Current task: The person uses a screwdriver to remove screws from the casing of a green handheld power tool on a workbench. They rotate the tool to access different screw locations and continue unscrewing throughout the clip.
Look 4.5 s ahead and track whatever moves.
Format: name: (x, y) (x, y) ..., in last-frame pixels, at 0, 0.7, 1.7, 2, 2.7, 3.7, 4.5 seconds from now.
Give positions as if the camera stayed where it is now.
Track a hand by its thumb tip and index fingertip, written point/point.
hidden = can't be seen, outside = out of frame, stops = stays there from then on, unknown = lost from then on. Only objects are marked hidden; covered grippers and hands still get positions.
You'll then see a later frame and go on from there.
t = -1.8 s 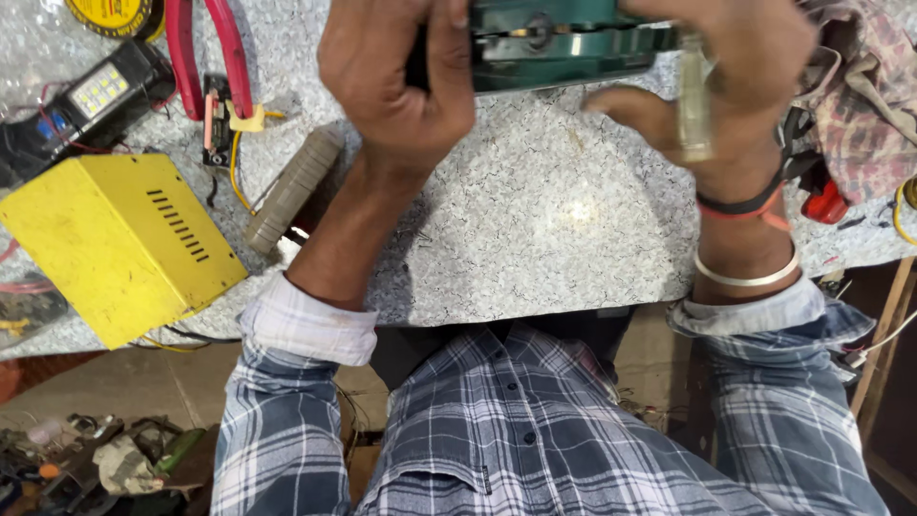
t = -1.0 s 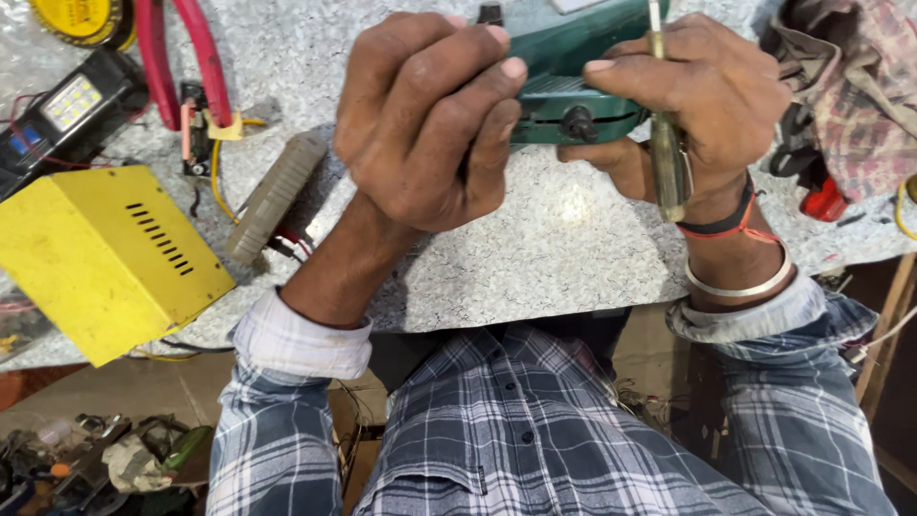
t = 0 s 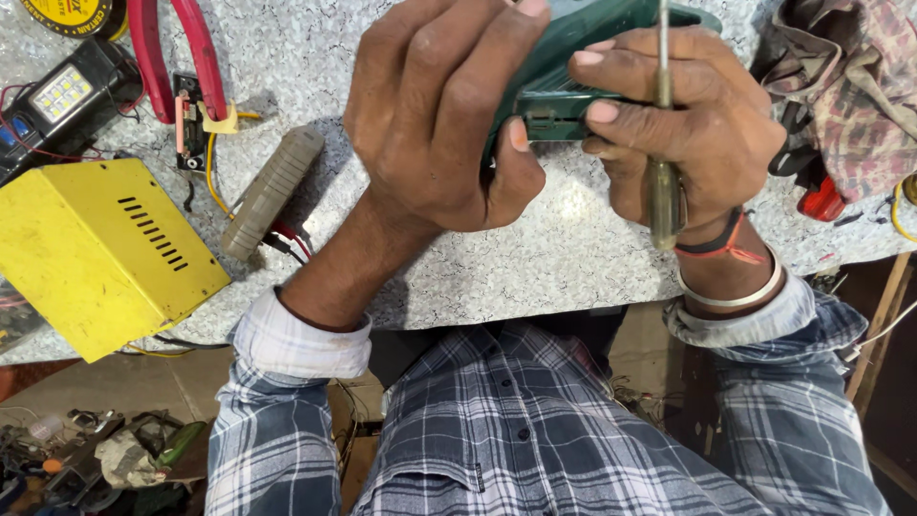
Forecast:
green handheld flashlight with handle: (556, 69) (537, 67) (535, 51) (532, 36) (550, 48) (546, 54) (538, 68)
screwdriver with translucent yellowish handle: (663, 143) (644, 155) (631, 134) (676, 90) (668, 84) (616, 176) (604, 166)
left hand: (525, 109)/(525, 16) (515, 109)/(504, 4) (494, 93)/(492, 20) (464, 59)/outside (528, 107)/(529, 27) (530, 123)/(533, 76) (528, 101)/(530, 64)
right hand: (562, 146)/(590, 108) (569, 148)/(599, 106) (522, 143)/(578, 67) (570, 114)/(611, 9) (584, 79)/(621, 8) (588, 148)/(605, 134) (573, 125)/(577, 115)

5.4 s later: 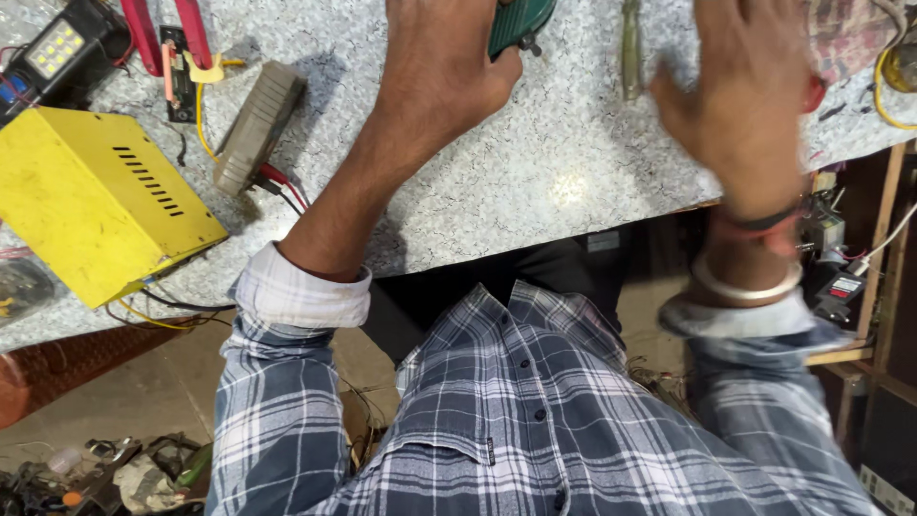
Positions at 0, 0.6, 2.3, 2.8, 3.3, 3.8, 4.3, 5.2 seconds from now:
green handheld flashlight with handle: (519, 20) (524, 31) (527, 22) (494, 40) (496, 35) outside (509, 20) (478, 63)
left hand: (504, 46)/outside (516, 56)/(508, 35) (474, 37)/outside unknown
right hand: (654, 51)/(666, 6) (532, 45)/(522, 68) unknown

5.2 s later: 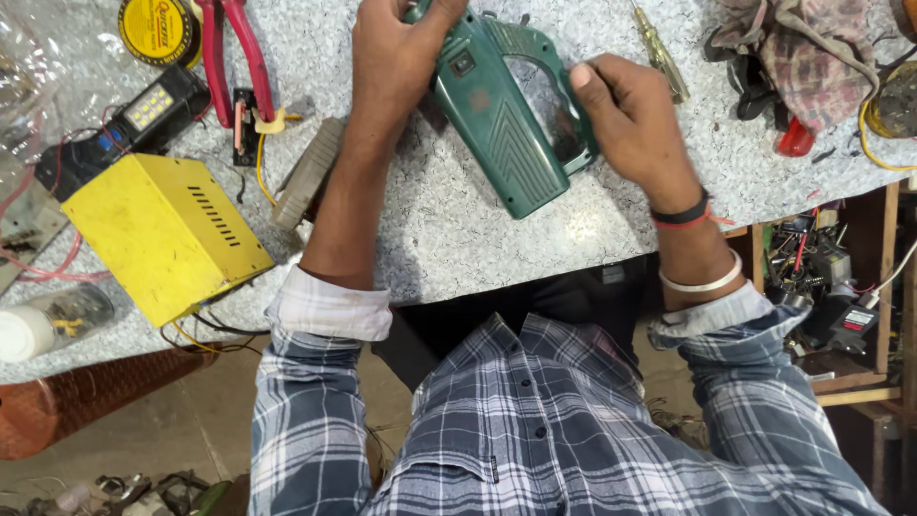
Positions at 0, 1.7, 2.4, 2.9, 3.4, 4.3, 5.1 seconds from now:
green handheld flashlight with handle: (499, 115) (574, 49) (535, 112) (535, 112) (535, 112) (465, 64) (536, 85)
right hand: (577, 73)/(567, 85) (590, 81)/(623, 18) (600, 115)/(582, 115) (448, 210)/(449, 206) (460, 199)/(458, 186) (466, 92)/(467, 86) unknown

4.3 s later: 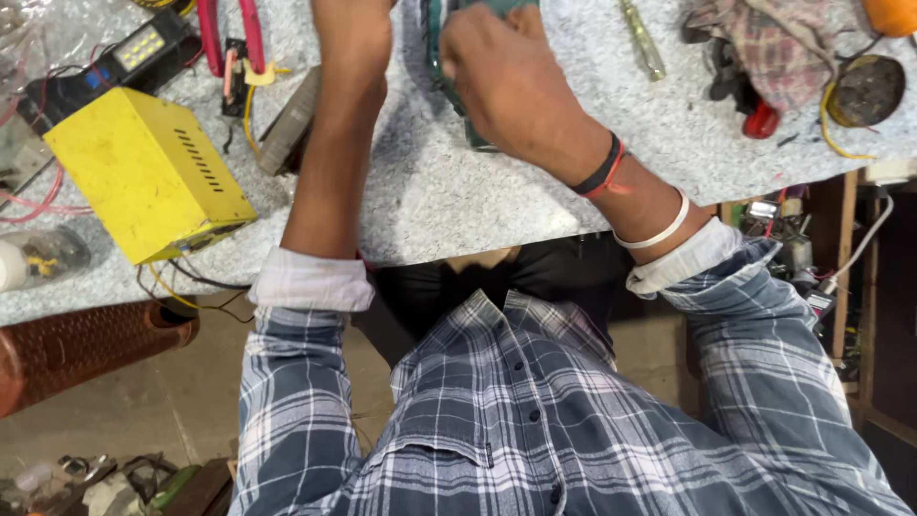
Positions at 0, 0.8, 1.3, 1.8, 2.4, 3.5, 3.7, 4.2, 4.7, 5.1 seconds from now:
green handheld flashlight with handle: (456, 36) (524, 67) (507, 64) (514, 54) (506, 56) (504, 56) (503, 59) (494, 62) (492, 46) (490, 33)
screwdriver with translucent yellowish handle: (640, 37) (640, 37) (640, 37) (640, 37) (640, 37) (640, 37) (640, 37) (640, 37) (660, 47) (698, 16)

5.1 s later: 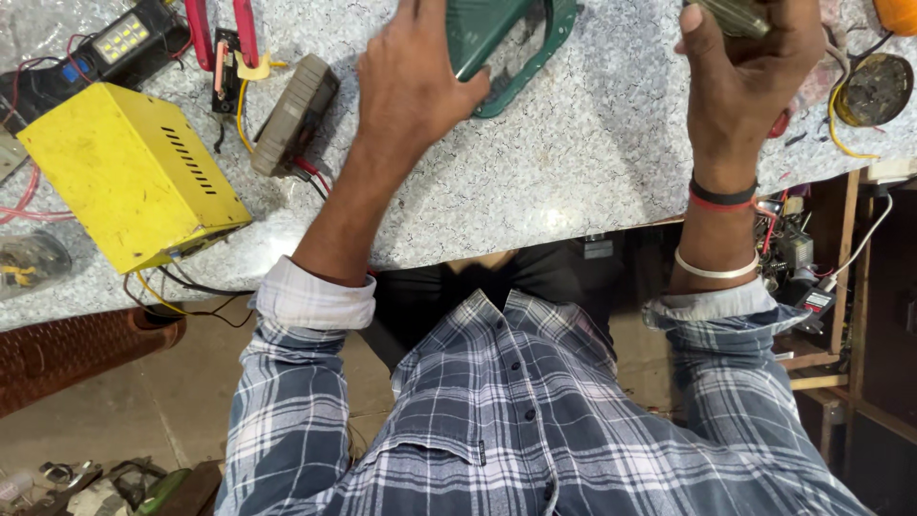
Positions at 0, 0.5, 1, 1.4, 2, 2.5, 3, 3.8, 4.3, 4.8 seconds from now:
green handheld flashlight with handle: (491, 26) (493, 26) (504, 29) (510, 35) (510, 32) (511, 30) (512, 30) (513, 27) stops
screwdriver with translucent yellowish handle: (724, 13) (710, 8) (639, 10) (644, 16) (633, 44) (631, 45) (636, 43) (642, 42) (637, 40) (638, 50)
left hand: (481, 65)/outside (484, 68)/outside (491, 78)/outside (495, 82)/outside (494, 85)/outside (493, 86)/outside (492, 85)/outside (491, 89)/outside (494, 86)/outside (493, 82)/outside
right hand: (697, 14)/outside (714, 22)/outside (643, 16)/outside (635, 27)/outside (627, 58)/(679, 14) (626, 56)/(674, 18) (619, 41)/outside (595, 49)/outside (582, 46)/outside (579, 49)/outside

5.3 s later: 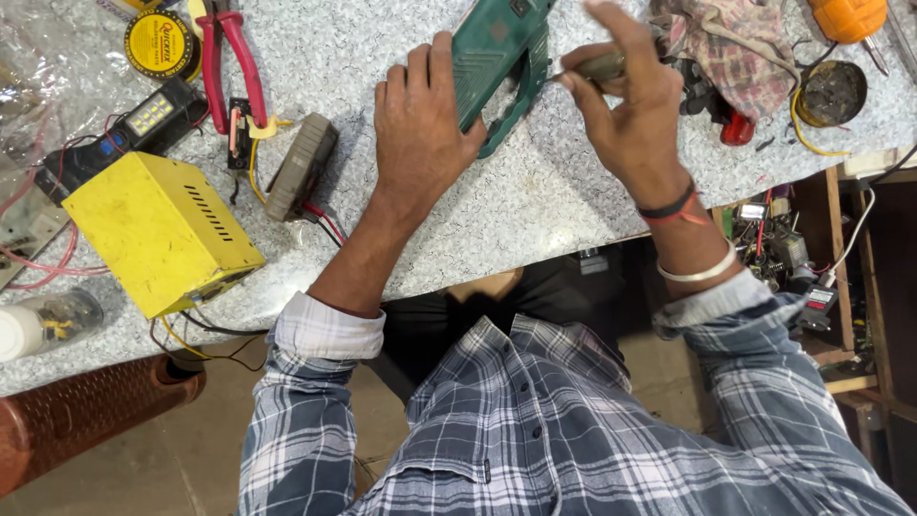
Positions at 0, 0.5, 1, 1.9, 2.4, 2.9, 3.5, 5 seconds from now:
left hand: (477, 121)/(442, 36) (474, 120)/(441, 36) (473, 122)/(439, 40) (475, 116)/(442, 32) (474, 122)/(441, 36) (478, 120)/(441, 33) (478, 121)/(441, 34) (499, 111)/(463, 32)
right hand: (564, 74)/(600, 13) (559, 73)/(599, 25) (559, 76)/outside (557, 71)/outside (557, 71)/(599, 6) (558, 76)/(591, 10) (562, 79)/(599, 14) (600, 82)/(613, 55)

